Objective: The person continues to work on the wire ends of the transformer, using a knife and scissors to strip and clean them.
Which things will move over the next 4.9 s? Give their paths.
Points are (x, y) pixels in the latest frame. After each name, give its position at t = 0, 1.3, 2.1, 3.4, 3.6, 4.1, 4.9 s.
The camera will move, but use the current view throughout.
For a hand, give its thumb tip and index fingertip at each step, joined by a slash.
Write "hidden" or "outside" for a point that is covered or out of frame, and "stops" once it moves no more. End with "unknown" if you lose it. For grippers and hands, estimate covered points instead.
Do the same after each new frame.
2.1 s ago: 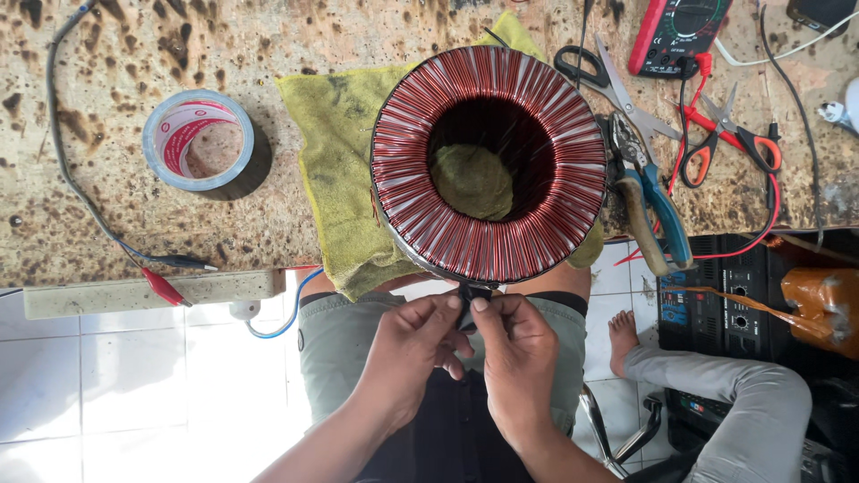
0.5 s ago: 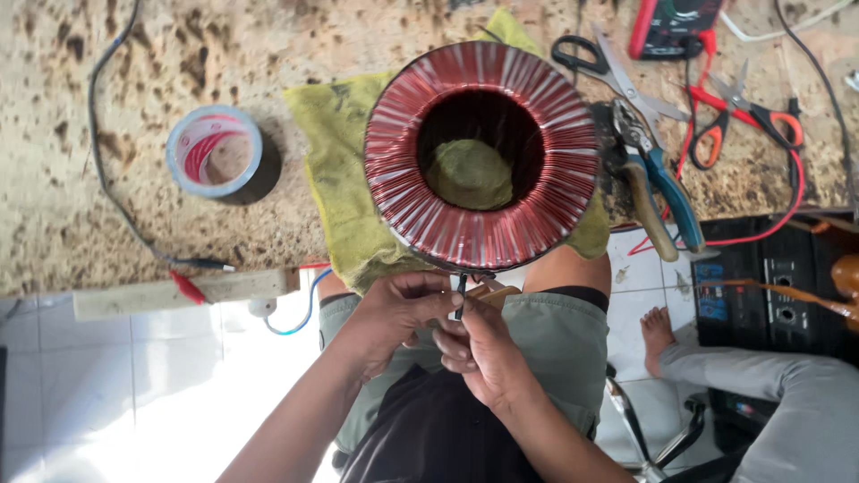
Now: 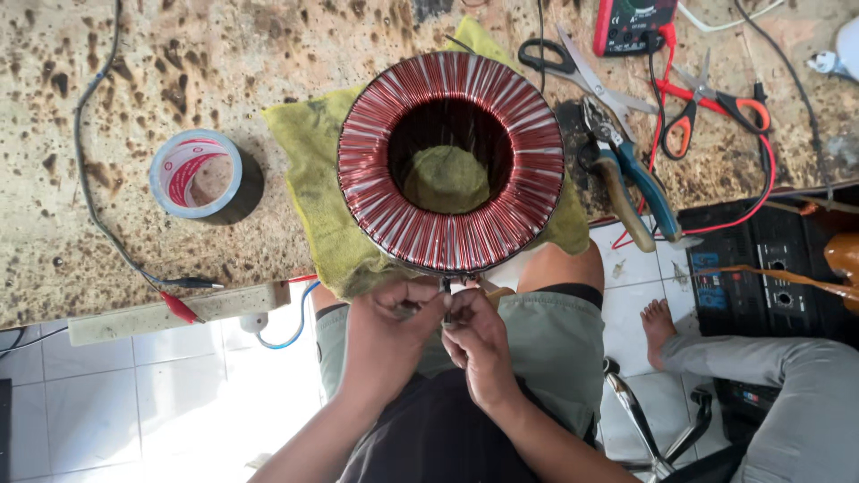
left hand: (440, 299)/(443, 306) (430, 292)/(481, 302) (448, 303)/(462, 334) (433, 297)/(418, 287) (443, 294)/(418, 223) (454, 288)/(429, 220) (464, 282)/(443, 217)
right hand: (449, 327)/(451, 315) (493, 336)/(492, 337) (491, 345)/(491, 343) (512, 344)/(514, 345) (529, 329)/(536, 317) (517, 261)/(491, 204) (525, 262)/(493, 207)

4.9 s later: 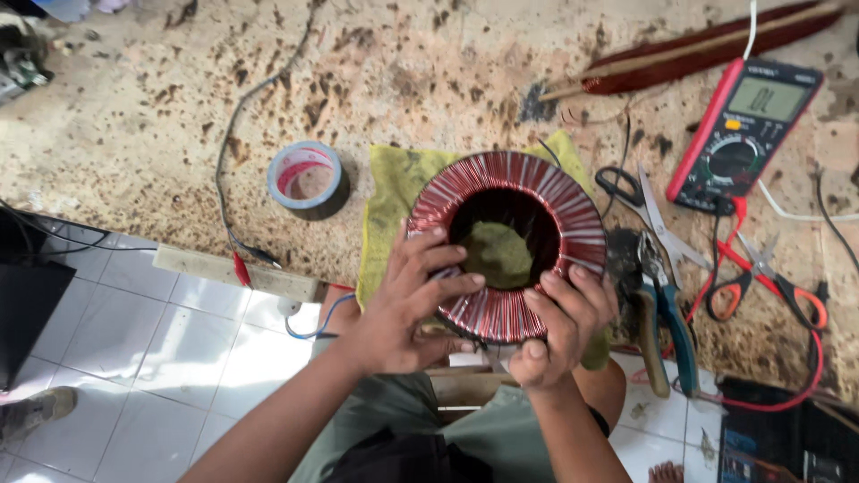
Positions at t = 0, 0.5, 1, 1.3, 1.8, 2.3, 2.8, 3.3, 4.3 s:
copper-wound toroidal transformer: (506, 247) (504, 245) (501, 253) (494, 265) (497, 263) (497, 263) (501, 258) (512, 235) (512, 235)
left hand: (477, 348)/(480, 286) (476, 348)/(478, 283) (456, 349)/(478, 294) (354, 338)/(391, 291) (295, 471)/(330, 469) unknown
right hand: (536, 354)/(527, 294) (540, 356)/(530, 297) (537, 366)/(529, 302) (534, 372)/(525, 310) (533, 392)/(526, 319) (532, 371)/(523, 318) (532, 373)/(524, 321) (495, 387)/(491, 367) (466, 375)/(459, 369)

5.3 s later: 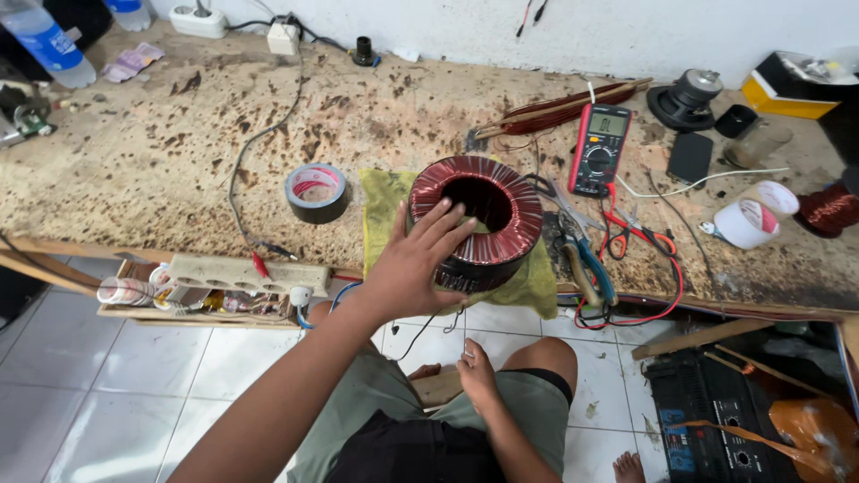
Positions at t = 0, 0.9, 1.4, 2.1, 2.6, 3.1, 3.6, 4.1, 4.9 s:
pliers with blue and tan handles: (581, 260) (581, 260) (576, 245) (673, 239) (680, 233) (679, 227) (677, 233) stops
left hand: (465, 300)/(476, 224) (405, 203)/(409, 172) (397, 200)/(417, 188) (392, 204)/(412, 194) (381, 201)/(409, 198) (400, 216)/(405, 221) (402, 214)/(408, 207) (403, 199)/(416, 202) (409, 199)/(416, 210)
right hand: (460, 358)/(466, 339) (509, 336)/(521, 322) (567, 259)/(587, 236) (662, 250)/(679, 246) (674, 246)/(691, 236) (682, 237)/(688, 243) (683, 247)/(684, 241) (564, 210)/(575, 200) (599, 204)/(591, 206)

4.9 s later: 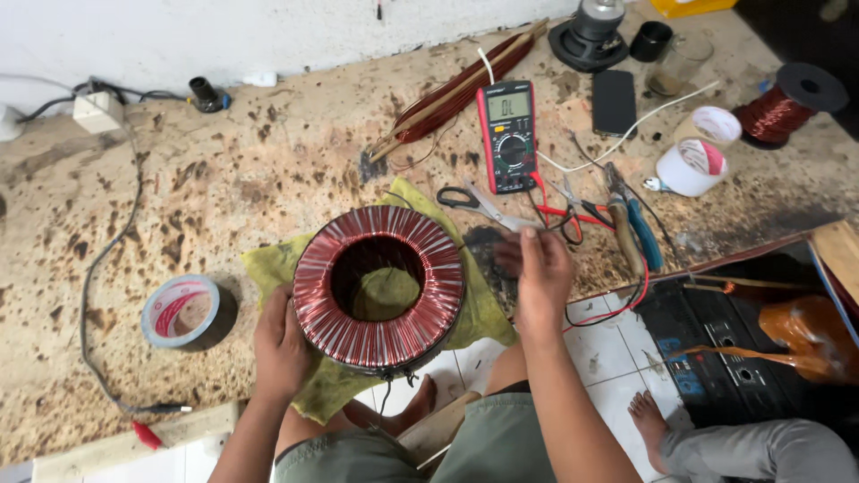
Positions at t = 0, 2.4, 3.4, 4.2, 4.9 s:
copper-wound toroidal transformer: (380, 290) (358, 306) (315, 336) (338, 324) (347, 319)
left hand: (294, 298)/(310, 303) (260, 335)/(252, 299) outside (260, 386)/(265, 356) (272, 389)/(276, 358)
right hand: (520, 229)/(513, 229) (356, 198)/(348, 225) (220, 254)/(223, 236) (357, 319)/(351, 269) (354, 330)/(350, 293)

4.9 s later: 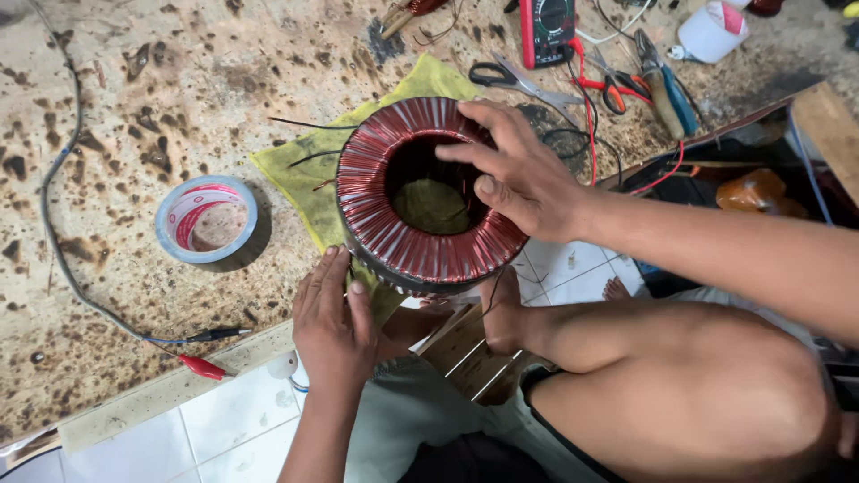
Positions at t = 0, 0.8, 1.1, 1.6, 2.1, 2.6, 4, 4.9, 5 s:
copper-wound toroidal transformer: (432, 196) (459, 192) (455, 200) (444, 211) (441, 205) (451, 194) (443, 160) (446, 191) (446, 191)
left hand: (354, 287)/(345, 255) (431, 310)/(438, 324) (429, 297)/(440, 319) (435, 303)/(447, 314) (435, 305)/(447, 313) (332, 268)/(346, 260) unknown
right hand: (481, 185)/(441, 160) (536, 173)/(497, 215) (516, 179)/(492, 211) (503, 181)/(485, 214) (502, 177)/(479, 212) (572, 130)/(505, 119) (468, 43)/(409, 66) (809, 429)/(738, 388) (793, 434)/(734, 389)

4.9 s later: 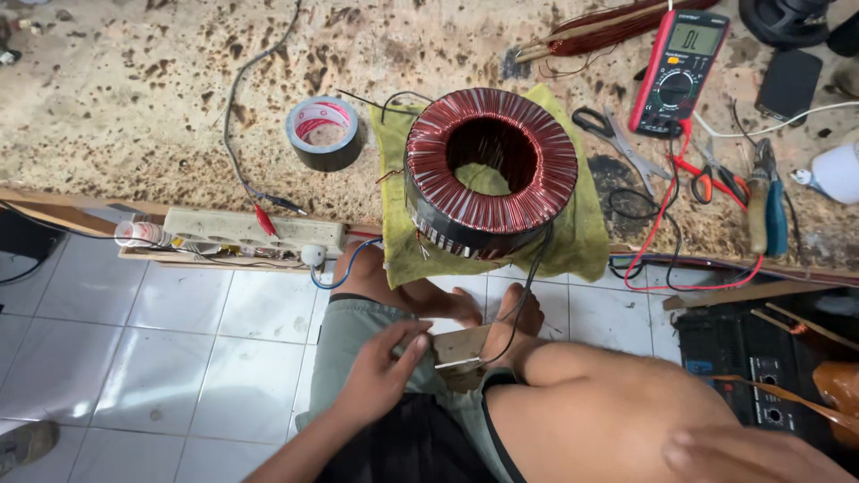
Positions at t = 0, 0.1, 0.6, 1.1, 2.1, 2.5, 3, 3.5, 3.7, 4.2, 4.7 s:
copper-wound toroidal transformer: (490, 170) (490, 170) (490, 170) (490, 170) (490, 170) (490, 170) (490, 170) (490, 170) (490, 170) (512, 186) (521, 193)
left hand: (424, 339)/(434, 327) (448, 312)/(461, 304) (493, 255)/(508, 266) (499, 259)/(512, 270) (503, 260)/(511, 267) (502, 257)/(514, 267) (515, 254)/(519, 264) (499, 274)/(512, 283) (413, 260)/(424, 267) (354, 215)/(352, 196) (333, 177)/(337, 161)
right hand: outside/(656, 438) outside/(642, 422) (709, 482)/(650, 426) (708, 459)/(639, 430) (678, 460)/(636, 424) (652, 449)/(619, 427) (635, 465)/(601, 422) (779, 411)/(659, 398) (661, 160)/(613, 166) (562, 113)/(533, 119) (591, 74)/(550, 93)

